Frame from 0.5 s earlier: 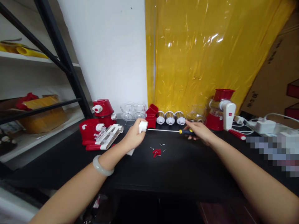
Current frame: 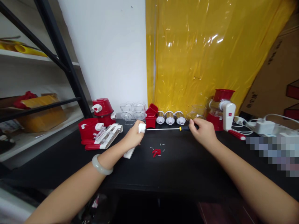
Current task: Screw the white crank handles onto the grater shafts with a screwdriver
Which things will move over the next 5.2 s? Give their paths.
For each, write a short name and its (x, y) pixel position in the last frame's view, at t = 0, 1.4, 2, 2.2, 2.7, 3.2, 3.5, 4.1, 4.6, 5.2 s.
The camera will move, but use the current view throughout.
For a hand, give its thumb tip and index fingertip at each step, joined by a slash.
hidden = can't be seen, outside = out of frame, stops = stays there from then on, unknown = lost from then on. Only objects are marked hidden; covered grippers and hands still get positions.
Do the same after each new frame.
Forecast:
white crank handle: (142, 128) (133, 123) (133, 125) (135, 123) (137, 124) (137, 127) (136, 127) (132, 125) (135, 125) (132, 122)
left hand: (142, 136)/(145, 127) (142, 125)/(133, 118) (142, 127)/(133, 119) (142, 127)/(136, 118) (143, 129)/(142, 118) (144, 129)/(137, 121) (145, 129)/(136, 120) (142, 126)/(133, 120) (140, 127)/(137, 118) (140, 125)/(133, 116)
right hand: (190, 122)/(192, 129) (192, 121)/(194, 128) (189, 122)/(192, 132) (194, 123)/(196, 130) (191, 130)/(194, 130) (196, 114)/(189, 123) (196, 116)/(194, 128) (189, 119)/(189, 126) (191, 120)/(195, 129) (190, 129)/(195, 128)

